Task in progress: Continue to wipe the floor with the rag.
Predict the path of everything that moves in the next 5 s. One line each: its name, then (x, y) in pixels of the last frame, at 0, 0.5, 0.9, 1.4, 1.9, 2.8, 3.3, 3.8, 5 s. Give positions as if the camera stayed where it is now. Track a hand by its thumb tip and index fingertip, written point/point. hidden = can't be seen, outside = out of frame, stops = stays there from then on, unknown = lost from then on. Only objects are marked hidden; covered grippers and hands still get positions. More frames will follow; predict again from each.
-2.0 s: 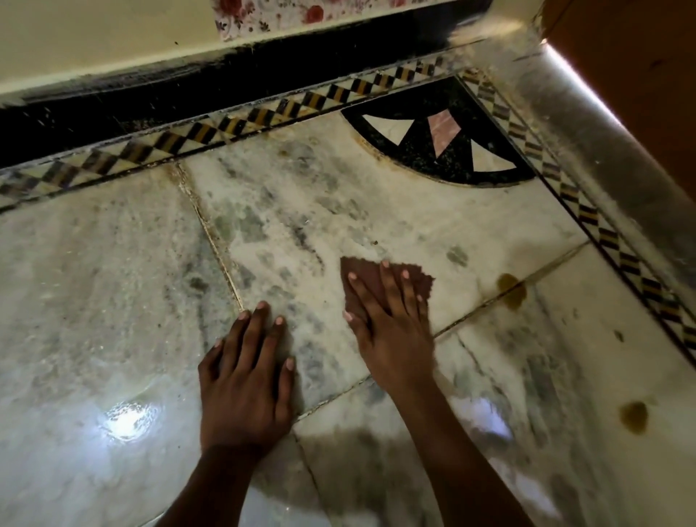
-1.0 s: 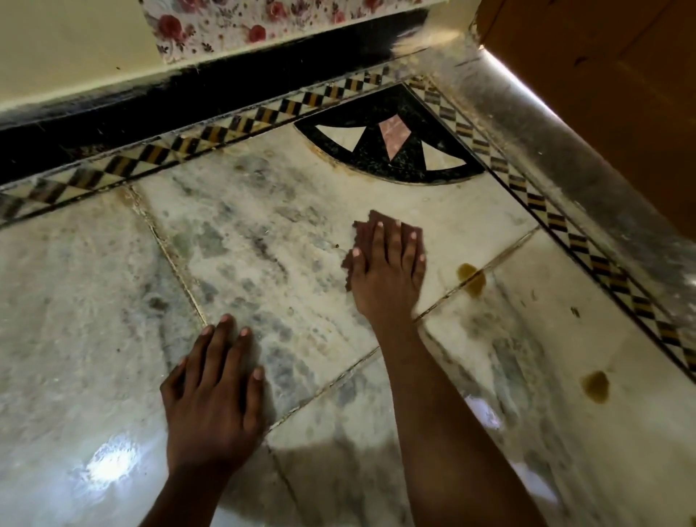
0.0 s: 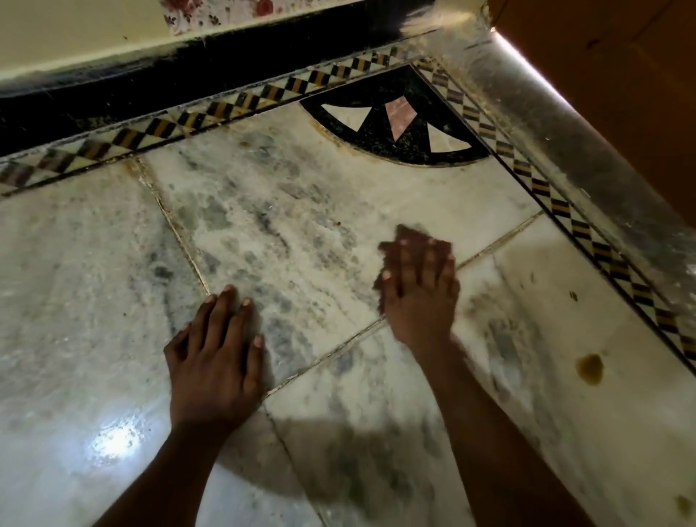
maroon rag: (414, 256) (435, 256) (487, 267) (456, 207) (421, 161) (508, 233) (520, 268) (577, 357) outside
left hand: (254, 340)/(243, 301) (259, 342)/(246, 303) (373, 313)/(367, 273) (384, 301)/(380, 263) (382, 301)/(378, 263) (386, 296)/(379, 262) (398, 296)/(383, 261) (444, 346)/(430, 301) (542, 430)/(543, 384)
right hand: (392, 273)/(406, 246) (411, 267)/(423, 243) (463, 282)/(480, 260) (435, 214)/(446, 192) (400, 165)/(407, 142) (480, 240)/(498, 222) (495, 280)/(508, 255) (545, 366)/(562, 338) (684, 455)/(695, 431)

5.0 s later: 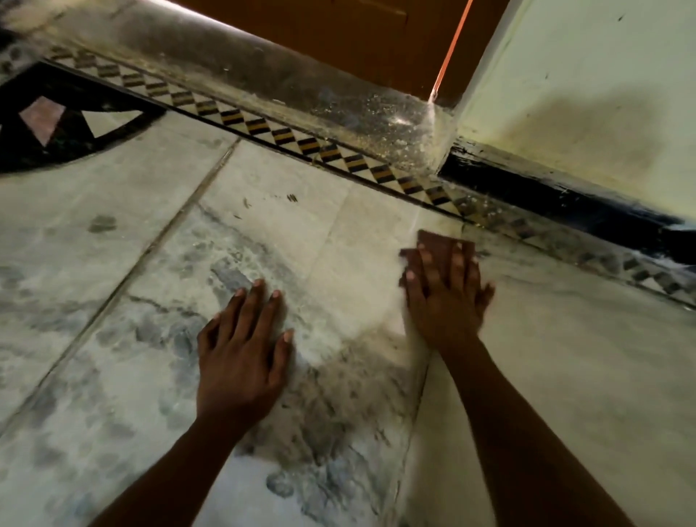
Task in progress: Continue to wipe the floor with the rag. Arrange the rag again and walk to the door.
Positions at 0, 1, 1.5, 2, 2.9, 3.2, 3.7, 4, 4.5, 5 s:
maroon rag: (440, 256) (478, 284) (459, 260) (448, 264) (377, 262) (327, 326) (228, 411) outside outside outside
left hand: (284, 334)/(274, 292) (284, 335)/(273, 293) (281, 334)/(271, 293) (284, 335)/(272, 293) (284, 334)/(273, 294) (284, 341)/(275, 296) (170, 394)/(173, 379) outside outside outside
right hand: (415, 274)/(427, 248) (439, 291)/(462, 272) (429, 267)/(456, 252) (419, 284)/(444, 260) (366, 286)/(363, 257) (340, 340)/(331, 316) (247, 383)/(210, 362) (244, 430)/(204, 408) outside/(159, 465) outside

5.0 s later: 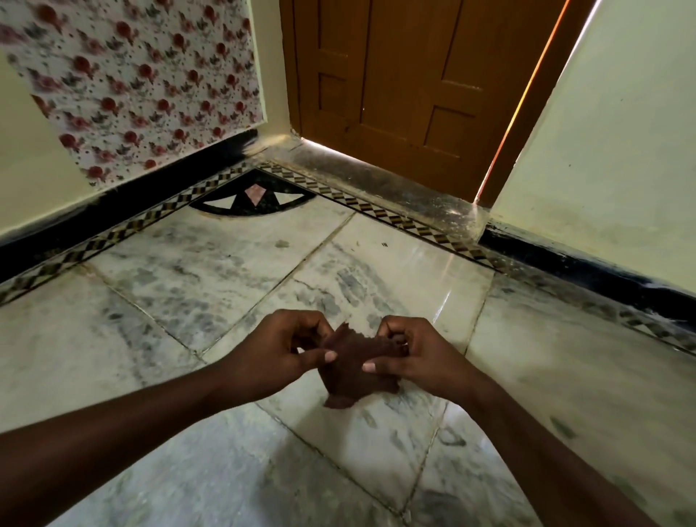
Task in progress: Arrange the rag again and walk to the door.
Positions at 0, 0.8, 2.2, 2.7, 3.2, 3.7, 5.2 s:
maroon rag: (357, 365) (351, 364) (374, 195) hidden hidden hidden outside
left hand: (330, 353)/(326, 352) (320, 332)/(322, 332) (343, 198)/(340, 178) unknown
right hand: (365, 367)/(383, 356) (370, 322)/(373, 322) (401, 208)/(399, 192) unknown

